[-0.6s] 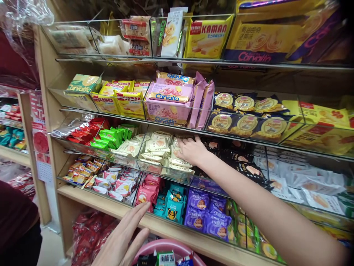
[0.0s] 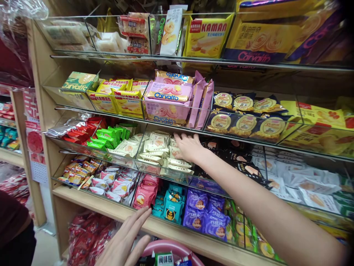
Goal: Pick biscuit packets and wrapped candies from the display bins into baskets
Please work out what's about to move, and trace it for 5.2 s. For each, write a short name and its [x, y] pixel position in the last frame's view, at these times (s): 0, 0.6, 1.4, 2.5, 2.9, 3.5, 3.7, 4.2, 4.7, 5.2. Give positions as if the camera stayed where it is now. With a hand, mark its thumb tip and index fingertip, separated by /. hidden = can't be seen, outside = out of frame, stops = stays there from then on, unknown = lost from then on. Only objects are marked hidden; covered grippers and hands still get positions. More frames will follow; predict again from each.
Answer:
bunch of cream biscuit packets: [176, 150] [177, 146] [187, 198] outside outside outside outside outside outside outside
left hand: [145, 239]/[152, 210] [147, 241]/[155, 215] [151, 239]/[158, 214] [188, 260]/[199, 262] outside outside/[197, 244] outside/[192, 238] outside/[195, 248] outside/[197, 248] outside/[180, 234]
right hand: [175, 156]/[175, 133] [179, 151]/[180, 135] [185, 211]/[185, 168] outside/[209, 232] outside/[203, 244] outside/[184, 255] outside/[181, 253] outside/[184, 257] outside outside/[183, 264]

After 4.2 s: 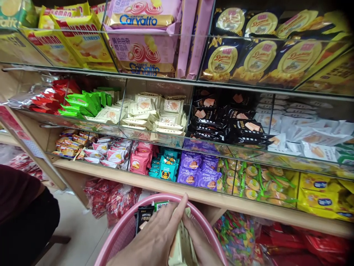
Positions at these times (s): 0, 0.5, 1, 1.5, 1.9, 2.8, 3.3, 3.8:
bunch of cream biscuit packets: [181, 242] [179, 249] [181, 234] [178, 234] [173, 242] outside outside outside
left hand: outside/[182, 200] outside/[184, 200] outside/[168, 190] [185, 243]/[183, 213] [174, 234]/[183, 220] outside outside outside
right hand: [184, 221]/[174, 206] [178, 223]/[169, 218] [183, 221]/[173, 210] [174, 248]/[186, 205] outside/[181, 209] outside outside outside

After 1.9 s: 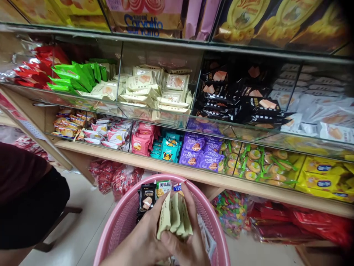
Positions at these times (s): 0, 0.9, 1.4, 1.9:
bunch of cream biscuit packets: [174, 215] outside outside [170, 263]
left hand: [176, 208]/[183, 196] [153, 251]/[157, 250] [162, 252]/[166, 245] [157, 252]/[163, 241]
right hand: [167, 236]/[182, 187] [178, 254]/[176, 246] [185, 255]/[180, 247] [185, 258]/[178, 240]

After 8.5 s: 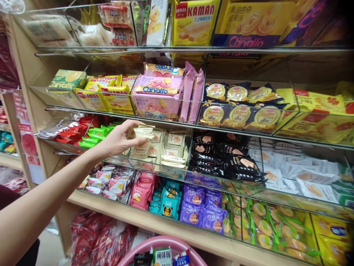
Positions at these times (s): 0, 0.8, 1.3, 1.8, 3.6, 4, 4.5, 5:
bunch of cream biscuit packets: [143, 135] [187, 250] [194, 256] [194, 259] hidden outside [199, 263] outside
left hand: [146, 140]/[144, 127] [181, 225]/[182, 211] [198, 254]/[184, 228] [198, 258]/[182, 230] outside/[188, 240] [191, 265]/[185, 230] [180, 251]/[171, 220] outside/[187, 243]

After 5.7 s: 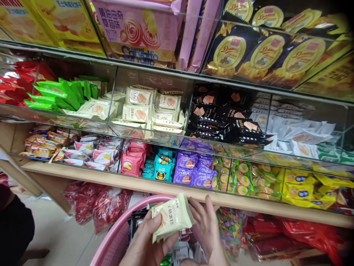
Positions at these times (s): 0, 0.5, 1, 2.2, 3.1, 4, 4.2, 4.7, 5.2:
bunch of cream biscuit packets: [171, 217] [192, 228] [199, 229] [187, 248] outside [200, 235] [199, 237] outside outside
left hand: [163, 213]/[165, 202] [180, 231]/[182, 217] unknown
right hand: [191, 247]/[209, 197] [191, 239]/[185, 212] [207, 225]/[190, 213] [195, 228]/[180, 228] [203, 243]/[183, 237] [205, 247]/[197, 216] [206, 251]/[196, 218] outside/[182, 254] outside

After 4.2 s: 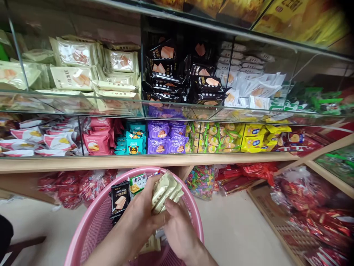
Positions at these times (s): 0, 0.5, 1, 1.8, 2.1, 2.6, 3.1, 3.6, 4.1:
bunch of cream biscuit packets: [165, 192] [125, 231] [149, 237] [148, 233] [148, 233] [139, 223] stops
white biscuit packet: hidden hidden hidden [175, 213] [174, 214] [187, 209] [203, 216] [208, 219] [207, 220]
bunch of white biscuit packets: [158, 229] [158, 229] [158, 229] [158, 229] [158, 229] [163, 222] [183, 220] [188, 220] [188, 218]
left hand: [167, 210]/[167, 179] [126, 244]/[127, 209] [130, 241]/[148, 220] [131, 239]/[146, 218] [139, 243]/[146, 221] [159, 226]/[165, 199] [188, 217]/[185, 199] [190, 224]/[185, 197] [183, 230]/[184, 197]
right hand: [166, 200]/[162, 179] [163, 236]/[156, 208] [171, 239]/[157, 218] [171, 220]/[175, 189] [170, 217]/[172, 190] [183, 200]/[189, 181] [199, 199]/[203, 184] [203, 201]/[207, 186] [202, 200]/[205, 187]

